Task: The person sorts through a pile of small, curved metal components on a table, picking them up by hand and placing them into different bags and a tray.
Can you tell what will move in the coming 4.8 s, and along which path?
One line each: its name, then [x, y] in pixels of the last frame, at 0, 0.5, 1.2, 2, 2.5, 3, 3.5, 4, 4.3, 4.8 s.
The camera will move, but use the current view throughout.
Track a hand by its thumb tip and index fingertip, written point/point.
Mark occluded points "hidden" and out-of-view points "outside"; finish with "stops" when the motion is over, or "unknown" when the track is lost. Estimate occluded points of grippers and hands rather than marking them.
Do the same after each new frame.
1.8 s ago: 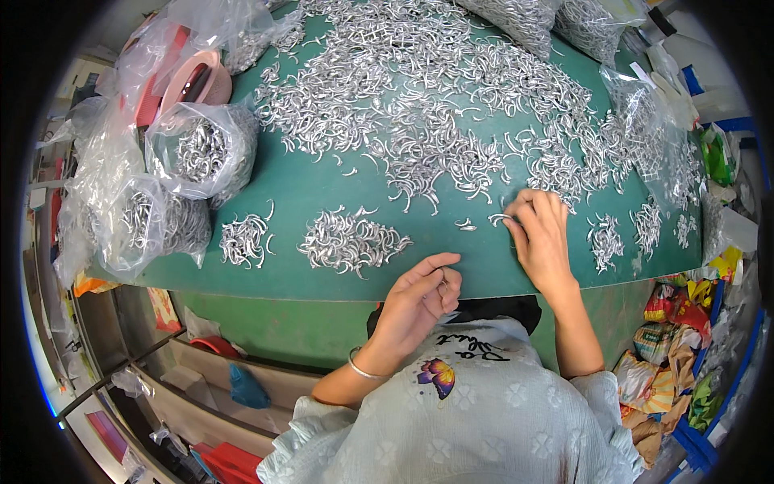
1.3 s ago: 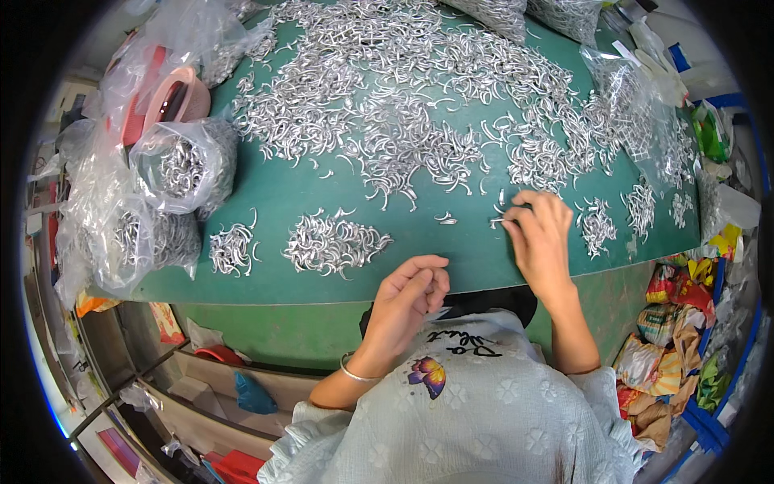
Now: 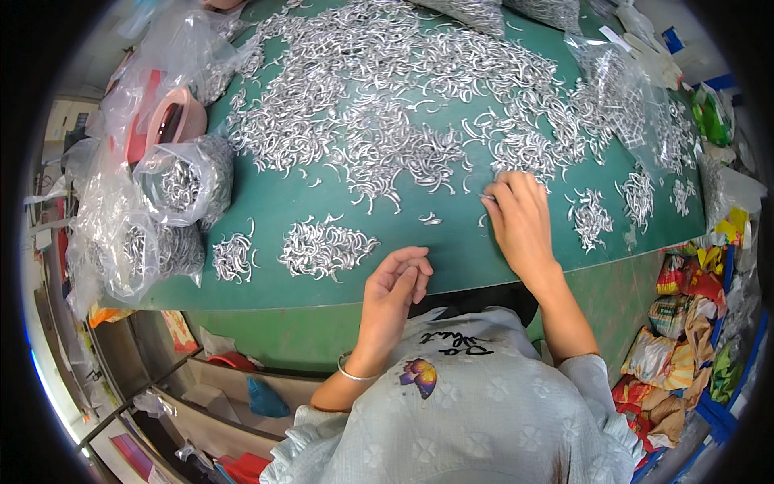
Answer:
small curved metal piece: [432, 221] [432, 226] [444, 235] hidden hidden hidden hidden hidden hidden hidden
left hand: [414, 268]/[423, 248] [433, 239]/[425, 219] [397, 184]/[402, 157] [444, 260]/[444, 237] [482, 262]/[484, 236] [429, 239]/[423, 225] [438, 242]/[432, 227] [416, 251]/[414, 237] [418, 247]/[416, 232] [429, 260]/[431, 231]
right hand: [486, 205]/[491, 188] [475, 248]/[471, 237] [482, 214]/[479, 200] [490, 241]/[483, 220] [482, 199]/[479, 186] [483, 218]/[479, 206] [441, 189]/[438, 176] [488, 213]/[488, 206] [498, 221]/[495, 215] [478, 231]/[479, 221]

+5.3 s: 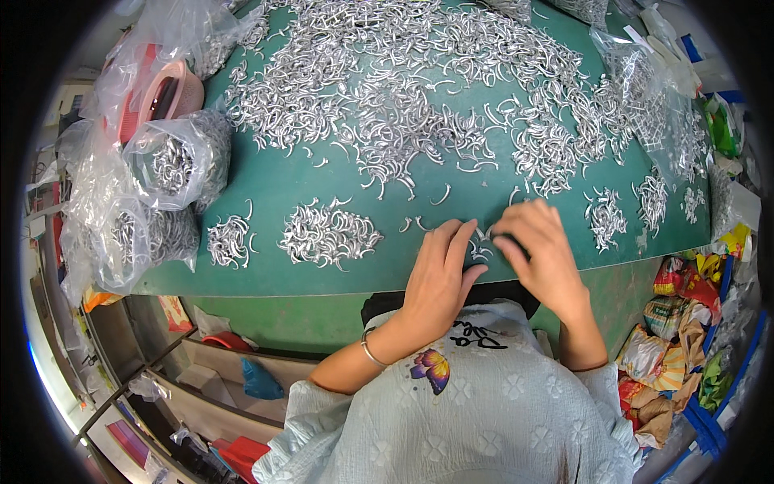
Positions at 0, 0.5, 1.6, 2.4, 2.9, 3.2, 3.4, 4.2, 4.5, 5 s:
small bunch of curved metal pieces: [480, 246] [481, 243] [479, 236] [587, 218] hidden hidden hidden hidden hidden hidden
left hand: [481, 268]/[475, 222] [479, 266]/[480, 235] [440, 276]/[439, 242] [445, 257]/[450, 235] [471, 234]/[482, 183] [458, 207]/[467, 170] [483, 220]/[496, 189] [478, 225]/[484, 210] [461, 229]/[464, 215] [481, 250]/[497, 231]
right hand: [502, 240]/[504, 228] [481, 153]/[488, 154] [459, 264]/[456, 236] [568, 215]/[589, 200] [489, 205]/[482, 183] [567, 148]/[561, 123] [573, 168]/[576, 154] [549, 177]/[554, 168] [537, 191]/[541, 188] [513, 190]/[521, 182]

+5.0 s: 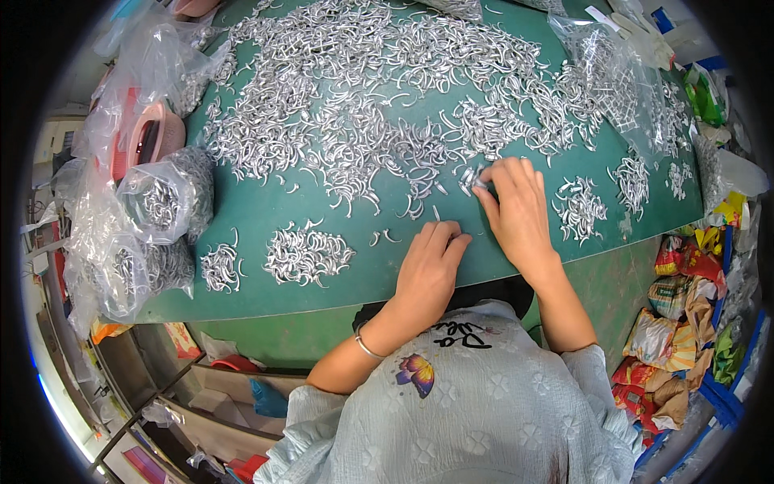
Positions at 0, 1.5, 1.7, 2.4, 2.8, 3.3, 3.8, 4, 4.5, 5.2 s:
small bunch of curved metal pieces: hidden hidden [439, 259] [436, 257] [422, 259] [400, 267] stops
left hand: [455, 255]/[468, 235] [444, 270]/[457, 251] [443, 270]/[447, 242] [436, 275]/[447, 257] [425, 276]/[433, 257] [412, 288]/[395, 254] [396, 277]/[431, 282] [379, 291]/[408, 286] [317, 256]/[318, 231] [331, 254]/[331, 237]
right hand: [481, 192]/[487, 184] [473, 198]/[474, 182] [468, 229]/[464, 216] [455, 195]/[453, 181] [463, 209]/[463, 195] [454, 226]/[449, 214] [418, 288]/[407, 276] [401, 234]/[403, 224] [372, 247]/[364, 233] [358, 247]/[348, 239]

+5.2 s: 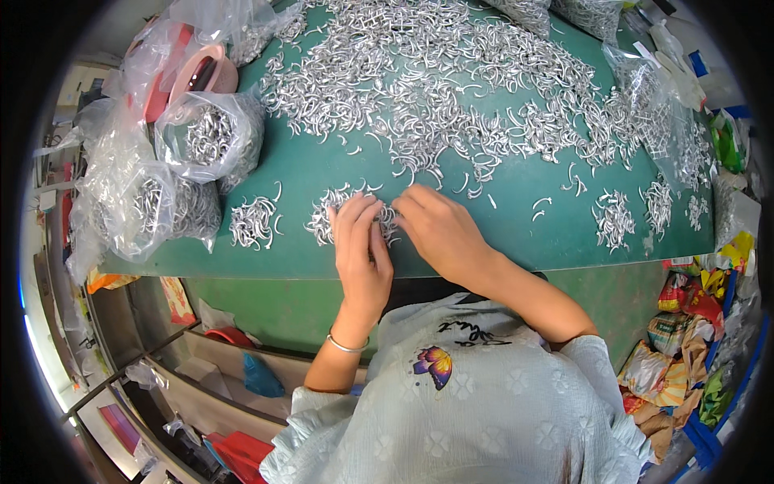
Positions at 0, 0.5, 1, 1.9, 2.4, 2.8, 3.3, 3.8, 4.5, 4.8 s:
small bunch of curved metal pieces: [454, 243] [454, 243] [454, 243] [452, 240] [452, 236] [455, 244] [510, 238] hidden hidden hidden
handful of curved metal pieces: hidden hidden hidden hidden hidden hidden hidden [540, 140] [493, 155] [536, 128]
left hand: [379, 224]/[385, 206] [401, 227]/[400, 209] [403, 229]/[404, 219] [462, 265]/[470, 237] [462, 261]/[469, 234] [455, 271]/[446, 222] [422, 263]/[427, 234] [514, 234]/[541, 209] [457, 202]/[469, 187] [445, 190]/[458, 170]
right hand: [408, 222]/[400, 212] [437, 226]/[437, 215] [501, 173]/[496, 160] [503, 153]/[506, 138] [466, 198]/[470, 194] [477, 246]/[479, 238] [499, 256]/[504, 240] [572, 196]/[588, 178] [496, 181]/[495, 159] [546, 113]/[531, 103]

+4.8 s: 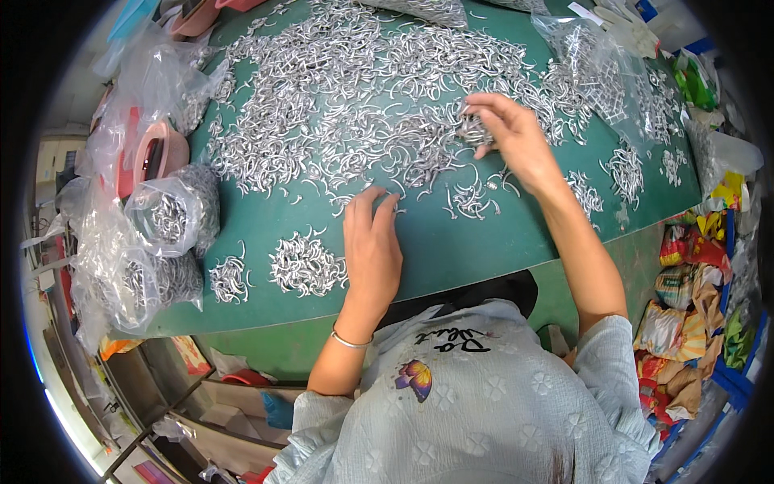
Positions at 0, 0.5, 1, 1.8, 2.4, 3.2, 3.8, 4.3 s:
left hand: [391, 216]/[397, 194] [403, 214]/[408, 180] [416, 228]/[417, 199] [454, 227]/[459, 194] [438, 261]/[441, 246] [434, 266]/[438, 250] [442, 267]/[449, 244] [435, 267]/[440, 251]
right hand: [478, 111]/[462, 103] [498, 194]/[495, 181] [507, 187]/[510, 174] [483, 196]/[480, 185] [459, 210]/[452, 182] [479, 183]/[482, 171] [479, 191]/[474, 183] [474, 195]/[472, 184]

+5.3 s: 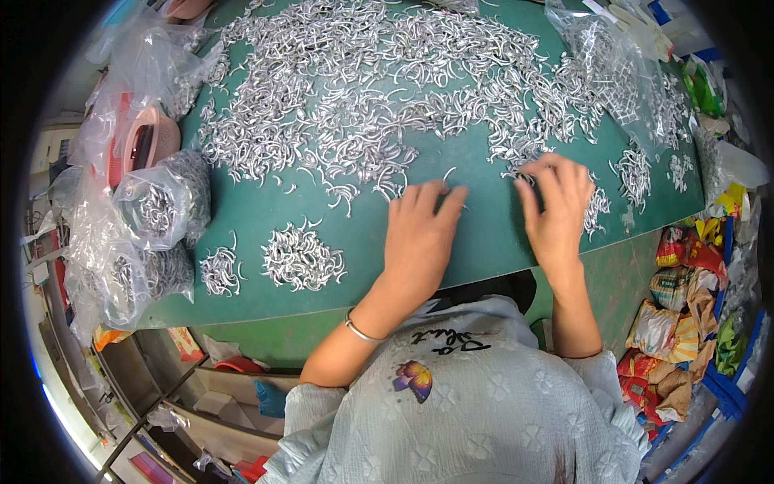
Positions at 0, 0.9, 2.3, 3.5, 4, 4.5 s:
small bunch of curved metal pieces: hidden hidden [441, 249] [423, 259] stops
left hand: [452, 216]/[456, 205] [423, 270]/[441, 248] [449, 272]/[449, 244] [359, 251]/[358, 238] [340, 250]/[338, 239] [337, 260]/[336, 243]
right hand: [521, 182]/[526, 169] [505, 138]/[503, 119] [437, 206]/[440, 193] [415, 198]/[415, 183] [445, 225]/[443, 214] [387, 235]/[378, 222]

